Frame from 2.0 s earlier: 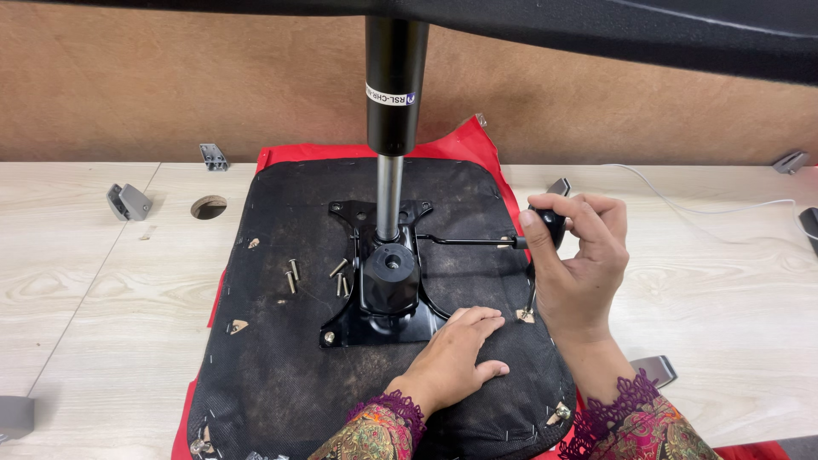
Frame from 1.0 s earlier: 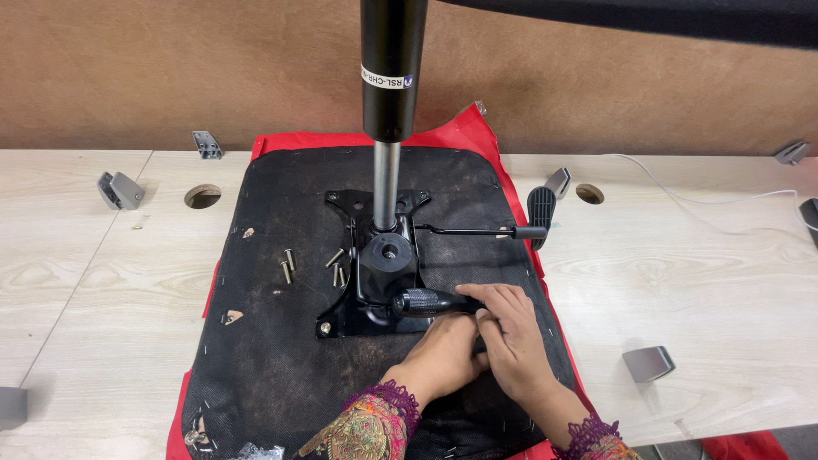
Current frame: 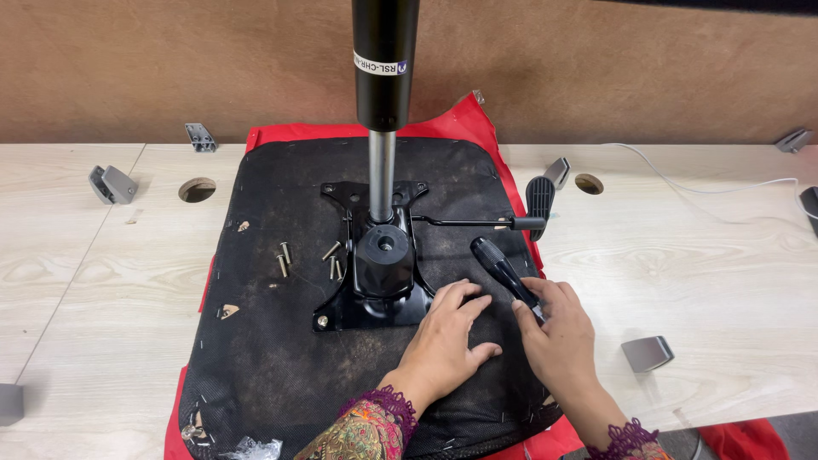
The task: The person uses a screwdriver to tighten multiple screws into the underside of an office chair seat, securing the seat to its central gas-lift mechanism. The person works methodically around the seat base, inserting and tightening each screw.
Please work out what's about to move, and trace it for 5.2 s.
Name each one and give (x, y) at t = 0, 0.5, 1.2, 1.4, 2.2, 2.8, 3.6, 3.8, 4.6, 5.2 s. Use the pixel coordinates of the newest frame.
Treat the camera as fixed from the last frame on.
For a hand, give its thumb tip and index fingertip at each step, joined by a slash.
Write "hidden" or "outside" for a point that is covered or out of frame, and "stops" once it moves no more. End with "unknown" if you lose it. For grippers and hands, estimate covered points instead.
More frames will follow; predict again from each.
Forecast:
black-handled screwdriver: (514, 284) (487, 271) (477, 278) (477, 278) (477, 278) (477, 278) (477, 278) (477, 278) (465, 256) (472, 268)
silver screw: hidden hidden hidden hidden hidden (455, 232) (366, 225) (295, 226) (291, 268) (294, 267)
left hand: (496, 355)/(486, 299) (465, 337)/(464, 300) (397, 296)/(359, 261) (397, 298)/(358, 264) (396, 298)/(359, 267) (387, 279)/(338, 231) (354, 229)/(346, 209) (303, 225)/(298, 215) (301, 274)/(285, 259) (299, 295)/(279, 273)
right hand: (517, 304)/(525, 283) (490, 292)/(496, 268) (505, 272)/(516, 259) (511, 278)/(522, 272) (511, 291)/(517, 290) (458, 234)/(464, 227) (385, 214)/(387, 213) (418, 215)/(419, 215) (453, 287)/(454, 265) (459, 269)/(482, 250)

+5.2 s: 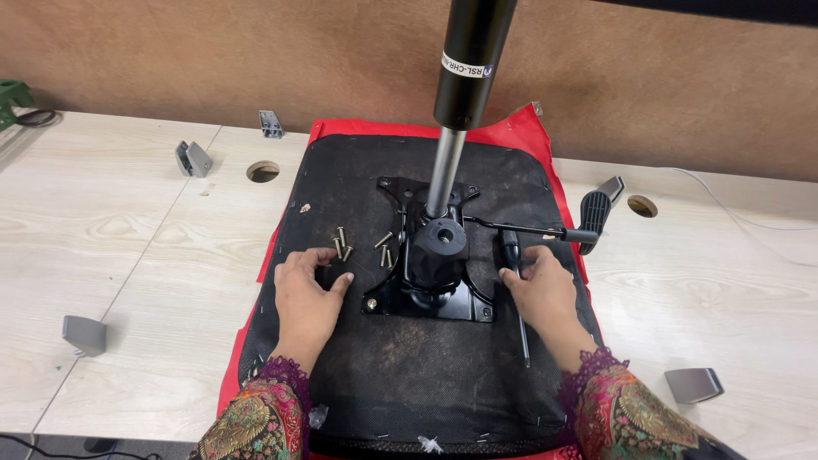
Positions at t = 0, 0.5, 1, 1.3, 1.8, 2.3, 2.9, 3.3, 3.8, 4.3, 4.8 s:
black-handled screwdriver: (514, 275) (537, 285) (459, 221) (341, 251) (275, 307) (270, 320) (258, 324) (236, 326) (233, 320) (217, 295) (213, 297)
silver screw: (256, 374) (256, 374) (256, 374) (256, 374) (245, 383) (245, 377) (245, 378) (245, 383) (249, 381) (206, 373) (204, 373)
left hand: (349, 278)/(333, 256) (343, 286)/(324, 267) (316, 379)/(287, 332) (294, 384)/(270, 362) (281, 387)/(261, 384) (281, 385)/(263, 380) (280, 385)/(262, 380) (274, 389)/(261, 379) (278, 391)/(256, 381) (283, 393)/(258, 387) (278, 397)/(260, 387)
right hand: (503, 274)/(527, 258) (534, 255)/(518, 263) (443, 191)/(431, 170) (303, 265)/(317, 234) (239, 328)/(256, 289) (233, 345)/(246, 302) (216, 352)/(232, 306) (212, 359)/(229, 269) (219, 349)/(210, 263) (210, 305)/(196, 225) (188, 295)/(187, 238)

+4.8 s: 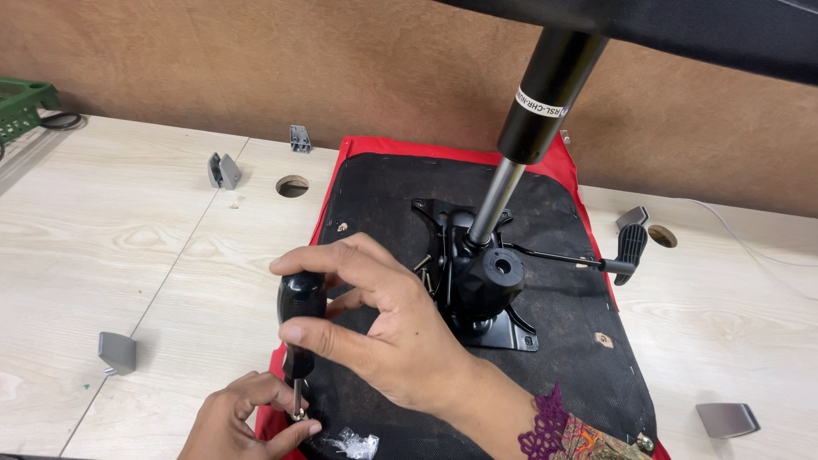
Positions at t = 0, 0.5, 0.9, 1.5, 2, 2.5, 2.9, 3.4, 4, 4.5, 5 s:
black-handled screwdriver: (300, 332) (293, 361) (303, 398) (316, 424) (312, 422) (315, 406) (319, 393) (319, 384) (408, 322) (588, 280) (553, 335)
silver screw: (298, 415) (295, 425) (304, 436) (312, 442) (313, 429) (308, 424) (305, 418) (307, 382) (308, 380) (313, 342) (365, 291)
left hand: (319, 424)/(301, 413) (317, 413)/(298, 406) (319, 408)/(298, 404) (313, 405)/(299, 395) (312, 395)/(297, 386) (310, 395)/(292, 381) (309, 395)/(290, 380) (307, 394)/(296, 391) (308, 388)/(299, 390) (312, 350)/(308, 352) (354, 302)/(357, 292)
right hand: (288, 334)/(279, 271) (293, 343)/(262, 283) (288, 380)/(267, 330) (302, 402)/(274, 359) (291, 413)/(277, 364) (296, 408)/(280, 355) (323, 372)/(290, 324) (326, 403)/(286, 352) (414, 330)/(438, 284) (609, 338)/(623, 305) (563, 377)/(561, 351)

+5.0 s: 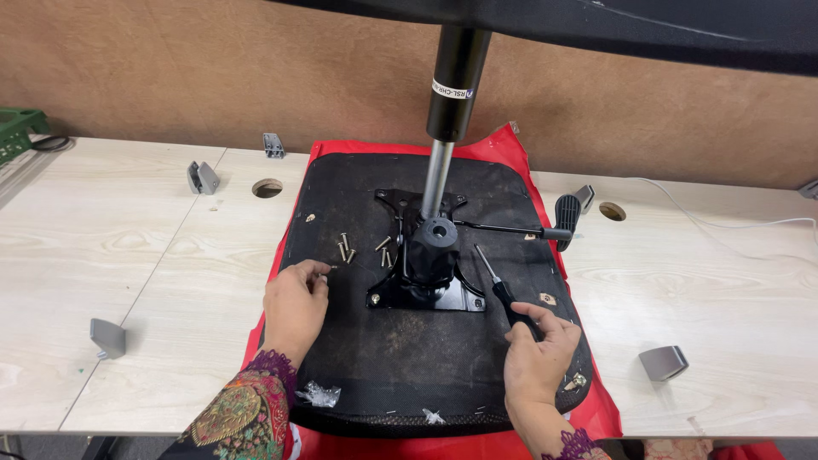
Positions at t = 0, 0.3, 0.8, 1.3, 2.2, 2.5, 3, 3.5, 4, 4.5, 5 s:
black-handled screwdriver: (504, 294) (494, 280) (484, 263) (489, 262) (514, 276) (550, 265) (623, 307) (637, 316) (637, 324) (637, 327) (629, 325)
silver screw: (331, 267) (330, 269) (348, 259) stops
left hand: (321, 278)/(324, 269) (335, 272)/(335, 265) (350, 266)/(354, 259) (361, 283)/(357, 268) (443, 328)/(437, 323) (460, 340)/(456, 333) (535, 370)/(538, 341) (570, 387)/(580, 375) (583, 389)/(582, 381) stops
right hand: (515, 330)/(512, 308) (498, 307)/(498, 287) (477, 291)/(486, 270) (491, 301)/(497, 279) (526, 299)/(544, 287) (574, 252)/(584, 244) (646, 264)/(658, 243) (664, 278)/(678, 261) (662, 286)/(678, 267) (668, 295)/(685, 275) (655, 295)/(672, 271)

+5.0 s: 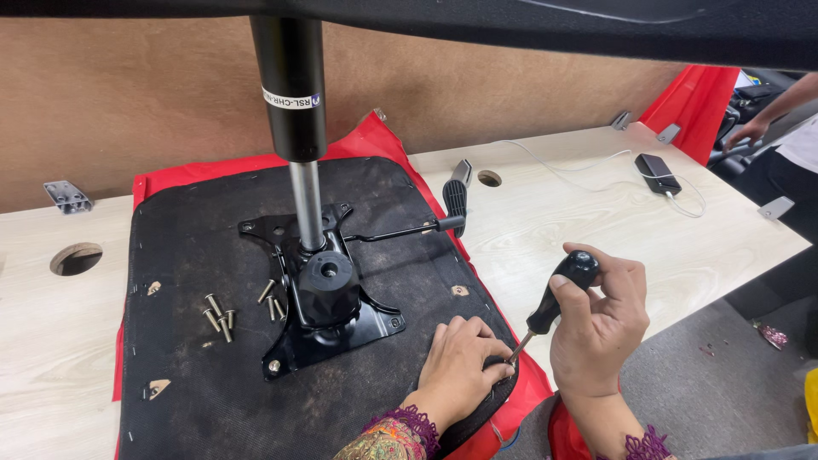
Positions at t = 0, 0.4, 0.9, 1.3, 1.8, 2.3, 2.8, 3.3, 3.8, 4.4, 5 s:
black-handled screwdriver: (544, 313) (537, 308) (541, 309) (542, 309) (549, 309) (547, 307) (546, 306) (537, 306) (527, 303) (526, 304) (520, 299)
right hand: (561, 276)/(569, 248) (551, 277)/(567, 241) (548, 263)/(569, 241) (553, 258)/(562, 239) (593, 255)/(577, 235) (585, 255)/(568, 240) (583, 253)/(567, 237) (564, 251)/(552, 236) (549, 244)/(537, 233) (549, 244)/(532, 233) (516, 246)/(520, 240)

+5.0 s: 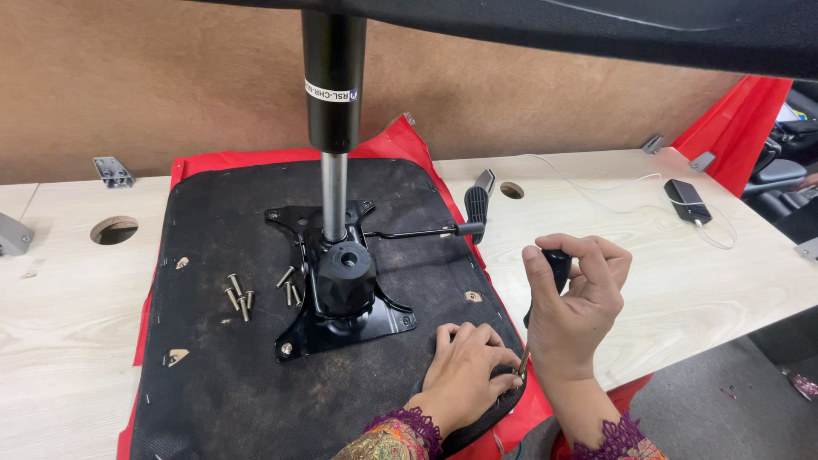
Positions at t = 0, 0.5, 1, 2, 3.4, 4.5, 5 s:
black-handled screwdriver: (536, 307) (535, 309) (536, 303) (536, 311) (537, 286) (536, 288) (544, 284)
right hand: (536, 253)/(540, 248) (529, 259)/(539, 247) (523, 258)/(539, 249) (564, 258)/(541, 249) (510, 260)/(525, 248) (509, 262)/(525, 247) (524, 259)/(540, 242)

